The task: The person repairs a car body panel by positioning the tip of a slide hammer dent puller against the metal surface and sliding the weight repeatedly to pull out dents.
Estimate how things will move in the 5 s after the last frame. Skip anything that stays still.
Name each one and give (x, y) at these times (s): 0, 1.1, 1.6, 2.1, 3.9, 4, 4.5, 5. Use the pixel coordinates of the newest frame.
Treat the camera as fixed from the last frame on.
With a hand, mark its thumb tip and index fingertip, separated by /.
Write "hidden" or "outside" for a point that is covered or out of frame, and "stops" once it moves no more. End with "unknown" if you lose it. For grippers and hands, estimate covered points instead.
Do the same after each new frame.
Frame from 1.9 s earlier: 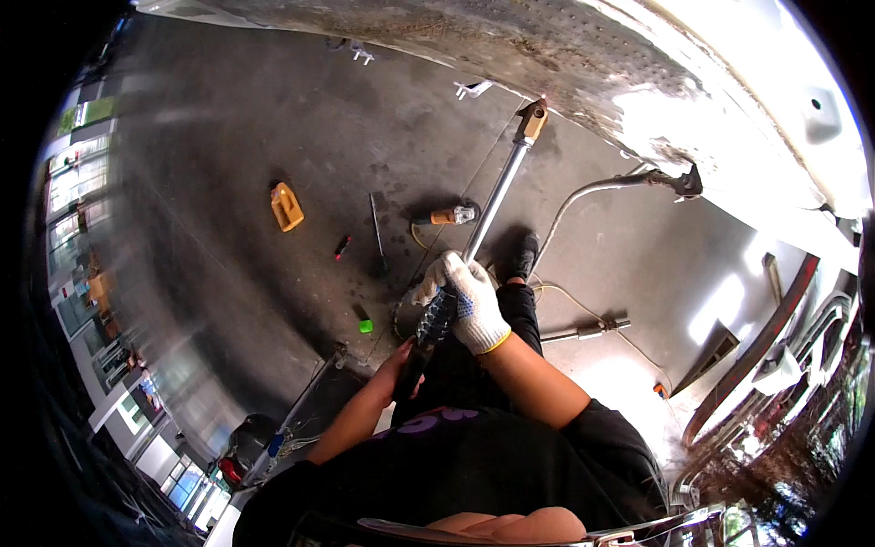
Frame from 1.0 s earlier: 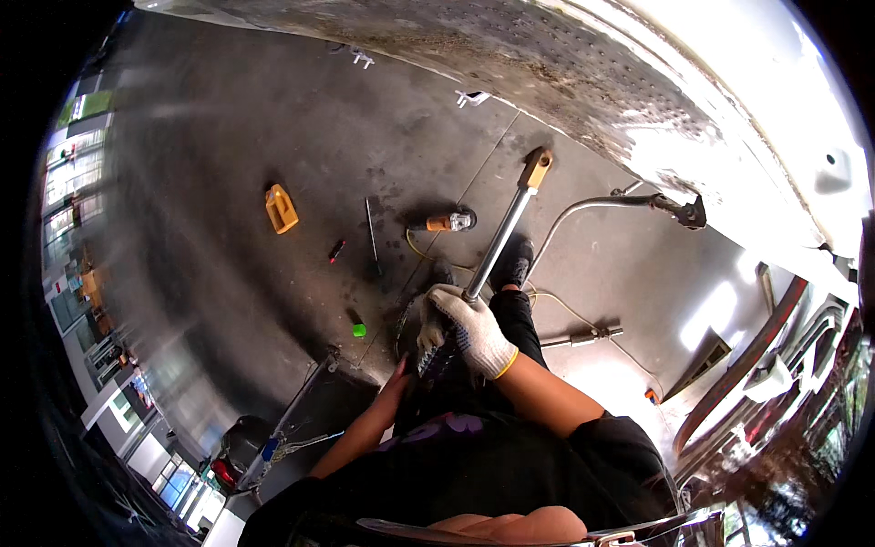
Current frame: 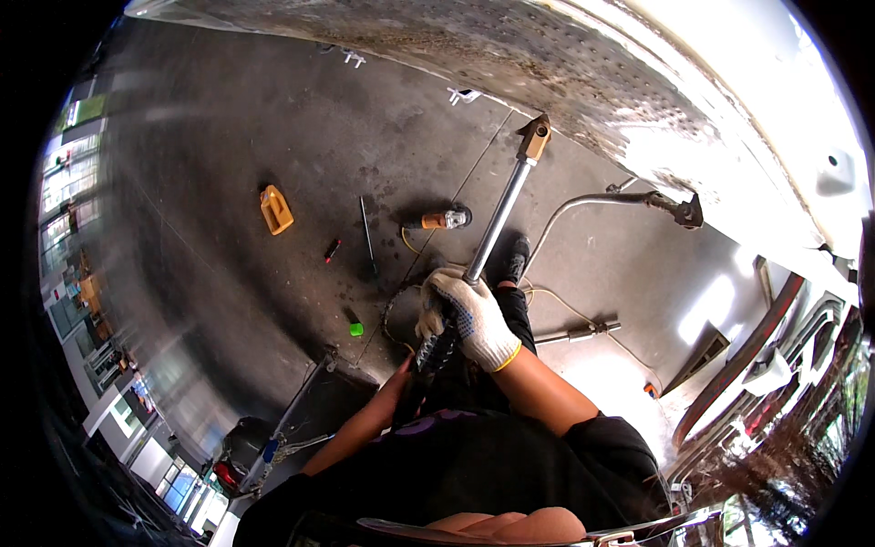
slide hammer dent puller with copper tip: (474, 271) (479, 269) (460, 345) (470, 274) (453, 345) (455, 306) (486, 274) (485, 274)
left hand: (415, 375)/(417, 359) (406, 372)/(401, 353) (396, 403)/(390, 383) (397, 374)/(390, 354) (386, 392)/(381, 377) (393, 393)/(387, 373) (407, 379)/(406, 355) (406, 375)/(407, 353)
right hand: (435, 282)/(426, 285) (446, 273)/(443, 289) (410, 364)/(417, 385) (429, 280)/(419, 295) (407, 357)/(405, 373) (422, 319)/(416, 337) (444, 289)/(433, 298) (441, 286)/(427, 297)

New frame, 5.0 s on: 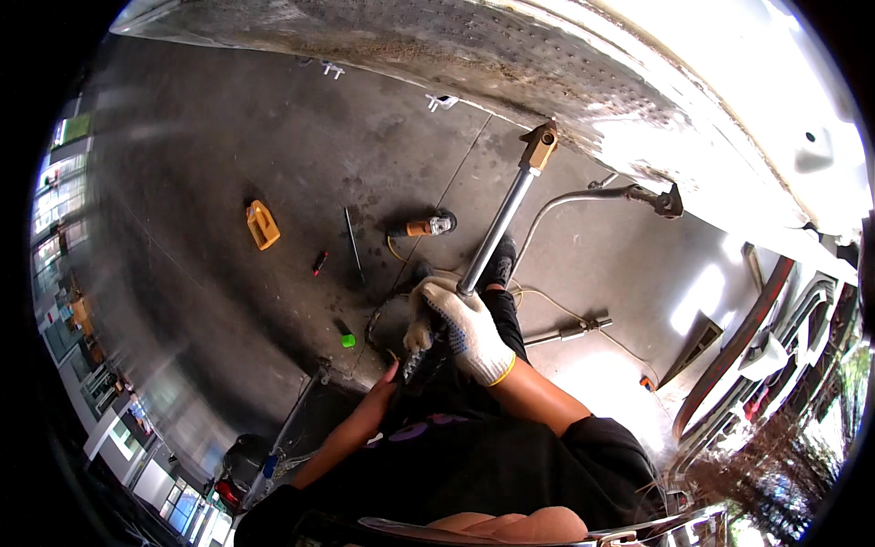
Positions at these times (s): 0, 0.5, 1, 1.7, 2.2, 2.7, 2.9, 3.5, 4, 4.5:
slide hammer dent puller with copper tip: (472, 276) (482, 282) (442, 330) (475, 293) (484, 291) (446, 379) (439, 320) (518, 447) (265, 398) (322, 472)
left hand: (399, 381)/(399, 359) (419, 384)/(423, 363) (394, 403)/(388, 380) (404, 384)/(401, 364) (402, 396)/(404, 375) (383, 427)/(379, 409) (371, 404)/(367, 387) (401, 346)/(405, 331) (367, 382)/(371, 371) (414, 382)/(419, 370)
right hand: (427, 290)/(414, 302) (479, 212)/(460, 236) (396, 357)/(388, 363) (432, 300)/(421, 318) (442, 299)/(442, 325) (400, 397)/(398, 404) (393, 365)/(385, 363) (455, 498)/(457, 476) outside unknown

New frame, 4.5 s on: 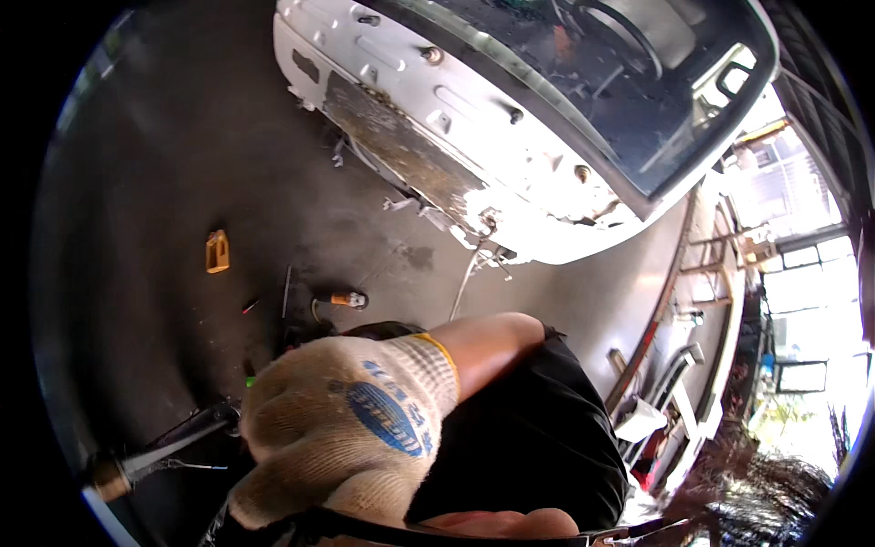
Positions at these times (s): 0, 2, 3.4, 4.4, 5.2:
slide hammer dent puller with copper tip: (232, 417) (269, 340) (374, 284) (378, 281) (368, 284)
left hand: (341, 341)/(342, 343) (302, 333)/(307, 338) (321, 344)/(327, 355) (328, 348)/(327, 354) (296, 355)/(292, 354)
right hand: (321, 489)/(259, 470) (437, 358)/(433, 359) (360, 271)/(352, 283) (376, 258)/(374, 275) (377, 259)/(365, 266)

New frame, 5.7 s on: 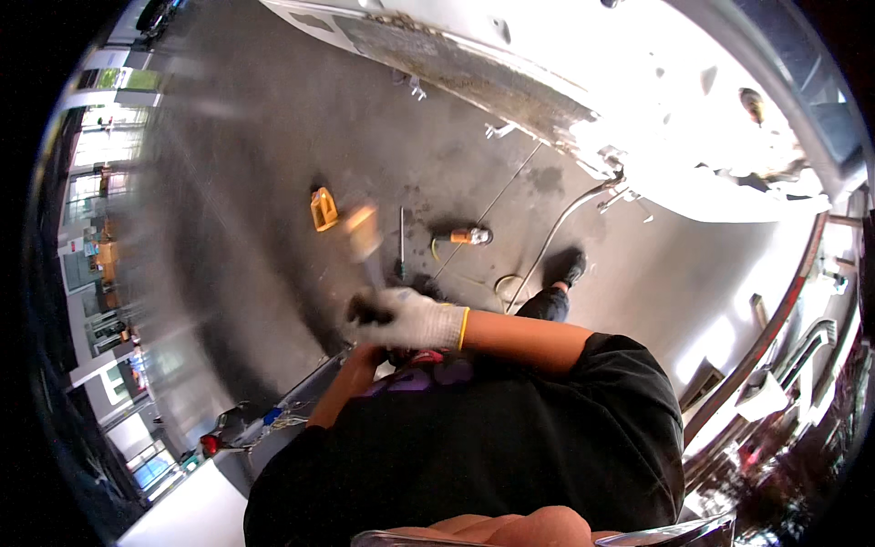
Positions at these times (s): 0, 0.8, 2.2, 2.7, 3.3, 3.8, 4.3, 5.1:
slide hammer dent puller with copper tip: (379, 294) (327, 271) (375, 244) (483, 247) (484, 238) (479, 241) (471, 258) (479, 240)
left hand: (397, 327)/(402, 319) (409, 284)/(422, 274) (410, 301)/(425, 295) (412, 320)/(416, 320) (428, 321)/(433, 313) (425, 316)/(430, 309) (412, 330)/(418, 320) (421, 327)/(425, 318)
right hand: (364, 333)/(359, 307) outside (363, 315)/(361, 240) (466, 240)/(457, 229) (478, 214)/(464, 233) (463, 232)/(458, 230) (462, 243)/(455, 246) (463, 225)/(453, 241)

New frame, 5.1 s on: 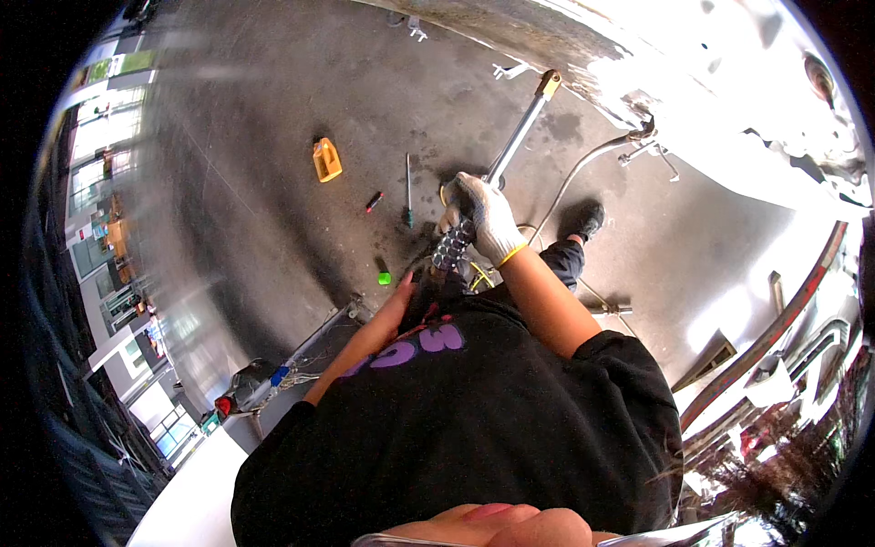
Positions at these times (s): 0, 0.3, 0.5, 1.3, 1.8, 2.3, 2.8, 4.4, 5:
slide hammer dent puller with copper tip: (484, 191) (488, 186) (488, 185) (462, 266) (481, 193) (486, 184) (484, 189) (486, 182) (461, 246)
left hand: (422, 287)/(428, 275) (423, 284)/(429, 272) (423, 282)/(428, 270) (397, 305)/(388, 290) (415, 284)/(423, 273) (415, 277)/(422, 267) (416, 275)/(424, 265) (417, 277)/(414, 265) (412, 291)/(406, 275)
right hand: (464, 176)/(452, 193) (469, 171)/(455, 191) (469, 167)/(455, 187) (433, 250)/(429, 253) (460, 176)/(451, 198) (465, 166)/(454, 187) (459, 180)/(455, 188) (464, 166)/(453, 183) (435, 247)/(432, 244)

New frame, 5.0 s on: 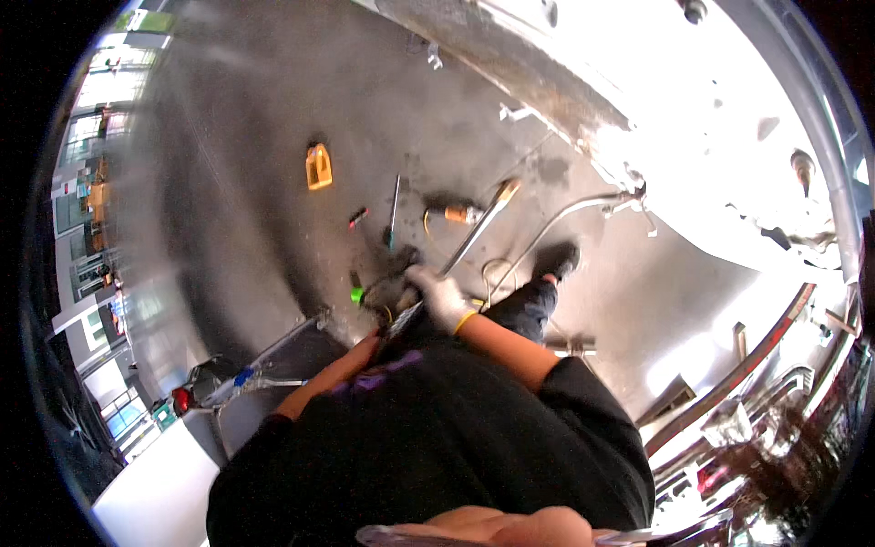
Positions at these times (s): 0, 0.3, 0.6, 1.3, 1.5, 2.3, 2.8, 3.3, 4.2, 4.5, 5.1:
slide hammer dent puller with copper tip: (440, 276) (458, 231) (472, 225) (445, 295) (434, 265) (476, 222) (470, 229) (451, 244) (476, 226) (476, 222) (467, 232)
left hand: (389, 314)/(383, 299) (387, 311)/(386, 296) (400, 303)/(409, 295) (362, 339)/(349, 325) (368, 332)/(365, 315) (402, 304)/(409, 293) (392, 300)/(397, 288) (379, 310)/(376, 293) (392, 306)/(394, 293) (387, 303)/(390, 289) (381, 299)/(375, 284)
right hand: (418, 276)/(415, 272) (443, 217)/(431, 233) (460, 209)/(446, 227) (416, 291)/(411, 303) (413, 263)/(404, 277) (455, 215)/(449, 228) (514, 151)/(499, 168) (427, 239)/(424, 255) (455, 220)/(448, 233) (456, 213)/(449, 224) (500, 176)/(489, 189)

